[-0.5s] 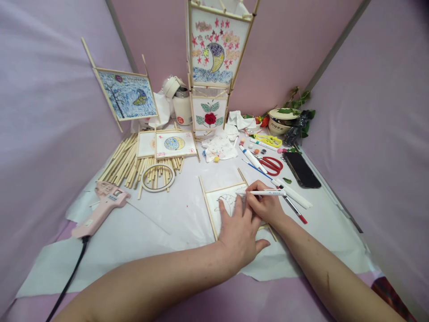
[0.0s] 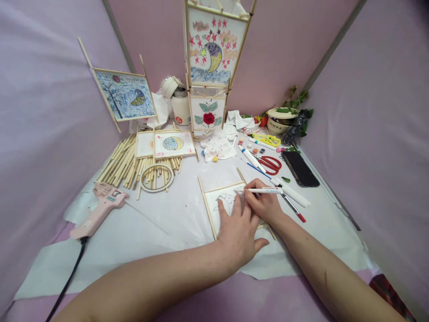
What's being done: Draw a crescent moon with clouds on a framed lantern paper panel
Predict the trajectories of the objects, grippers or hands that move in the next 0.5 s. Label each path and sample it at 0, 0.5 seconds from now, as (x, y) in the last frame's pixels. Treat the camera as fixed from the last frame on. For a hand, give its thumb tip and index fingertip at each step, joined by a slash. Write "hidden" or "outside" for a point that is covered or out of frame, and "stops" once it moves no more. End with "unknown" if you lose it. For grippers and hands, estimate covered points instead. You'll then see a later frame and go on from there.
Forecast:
white drawing pen: (259, 191) (270, 191)
right hand: (246, 191)/(247, 193) (254, 187)/(254, 189)

